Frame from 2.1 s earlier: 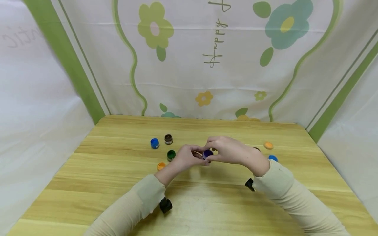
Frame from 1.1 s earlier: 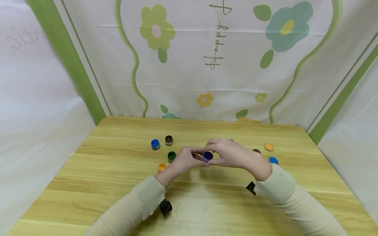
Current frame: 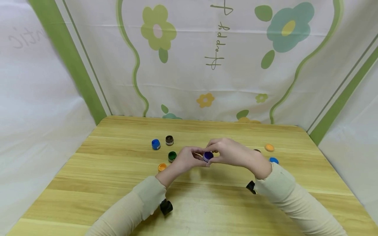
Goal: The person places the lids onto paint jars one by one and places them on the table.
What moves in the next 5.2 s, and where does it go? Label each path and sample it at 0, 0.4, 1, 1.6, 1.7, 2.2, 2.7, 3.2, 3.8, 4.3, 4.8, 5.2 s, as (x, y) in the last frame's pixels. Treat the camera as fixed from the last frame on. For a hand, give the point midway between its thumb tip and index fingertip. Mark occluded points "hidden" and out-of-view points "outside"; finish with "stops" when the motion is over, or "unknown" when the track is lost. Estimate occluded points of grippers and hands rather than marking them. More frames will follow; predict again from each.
purple paint jar: (207, 158) (207, 158) (207, 158) (206, 157) (206, 156) (204, 155) (209, 152) (219, 152) (232, 153) (237, 155) stops
purple jar lid: (209, 155) (208, 156) (208, 156) (208, 154) (207, 154) (205, 152) (210, 149) (220, 148) (233, 150) (239, 152) stops
left hand: (209, 160) (209, 160) (209, 160) (209, 158) (208, 158) (206, 156) (202, 152) (191, 149) (173, 144) (157, 139) (150, 138) (152, 140)
right hand: (206, 161) (207, 162) (205, 160) (205, 160) (204, 158) (202, 156) (208, 152) (218, 151) (231, 152) (237, 155) stops

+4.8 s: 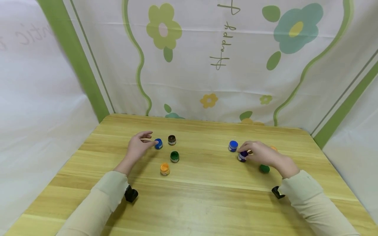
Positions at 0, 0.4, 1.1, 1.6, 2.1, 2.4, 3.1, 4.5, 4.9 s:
light blue paint jar: (158, 144) (158, 144) (159, 143) (158, 143) (159, 143) (157, 141) (160, 141) (172, 143) (179, 144)
light blue jar lid: (279, 164) (279, 164) (279, 164) (279, 164) (279, 164) (277, 163) (278, 162) (263, 153) (254, 152)
left hand: (153, 137) (155, 140) (159, 144) (158, 145) (158, 145) (157, 142) (160, 142) (172, 144) (178, 145)
right hand: (243, 156) (243, 156) (246, 154) (259, 156) (272, 162) (275, 164) (275, 166) (258, 156) (249, 155)

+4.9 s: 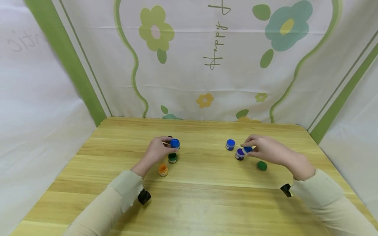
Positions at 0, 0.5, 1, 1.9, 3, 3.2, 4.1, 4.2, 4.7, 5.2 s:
light blue paint jar: (175, 144) (184, 148) (189, 149) (195, 151) (199, 153) (200, 153) (201, 154) stops
light blue jar lid: (248, 149) (233, 149) (221, 147) (202, 146) (201, 150) (201, 151) (202, 152) stops
left hand: (175, 145) (185, 150) (190, 151) (196, 152) (202, 154) (202, 155) (203, 155) stops
right hand: (245, 153) (230, 152) (217, 151) (199, 150) (198, 154) (199, 154) (200, 157) stops

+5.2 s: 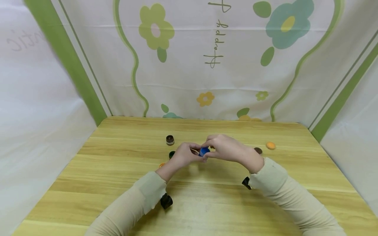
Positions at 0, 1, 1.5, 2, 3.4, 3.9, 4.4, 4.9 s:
light blue paint jar: (204, 153) (204, 154) (204, 155) (204, 154) (205, 152) (206, 147) (219, 150) (233, 157)
light blue jar lid: (205, 151) (205, 152) (205, 152) (206, 152) (206, 150) (209, 144) (221, 147) (235, 154)
left hand: (206, 155) (207, 155) (206, 156) (207, 156) (208, 154) (207, 147) (194, 143) (176, 144)
right hand: (202, 155) (202, 156) (203, 156) (202, 157) (202, 154) (206, 148) (219, 151) (233, 158)

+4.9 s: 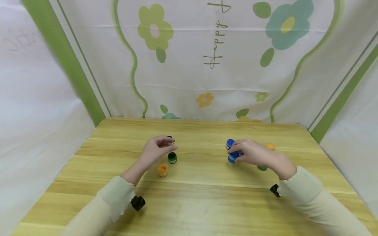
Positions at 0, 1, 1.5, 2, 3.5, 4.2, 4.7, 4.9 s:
light blue paint jar: (233, 158) (241, 166) stops
light blue jar lid: (234, 155) (243, 163) stops
orange paint jar: (162, 170) (162, 170) (162, 170) (162, 170) (160, 156) (164, 154) (170, 150) (173, 148)
left hand: (175, 145) (162, 166) (165, 173) (164, 174) (163, 159) (165, 155) (172, 151) (176, 150)
right hand: (232, 159) (240, 167) (240, 167) (244, 165) (268, 145) (268, 146) (266, 144) (263, 144)

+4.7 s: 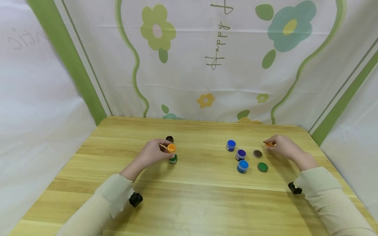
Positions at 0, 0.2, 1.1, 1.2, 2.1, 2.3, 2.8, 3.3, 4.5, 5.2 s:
orange paint jar: (171, 149) (175, 148) (185, 147) (187, 147) (197, 150) (199, 151) (201, 152) (203, 153) stops
orange jar lid: (269, 144) (266, 144) (248, 145) (245, 146) (218, 147) (212, 147) (205, 149) stops
left hand: (172, 151) (176, 150) (187, 150) (189, 150) (199, 152) (201, 153) (203, 153) stops
right hand: (267, 146) (264, 146) (245, 148) (242, 149) (213, 151) (208, 152) (203, 154) stops

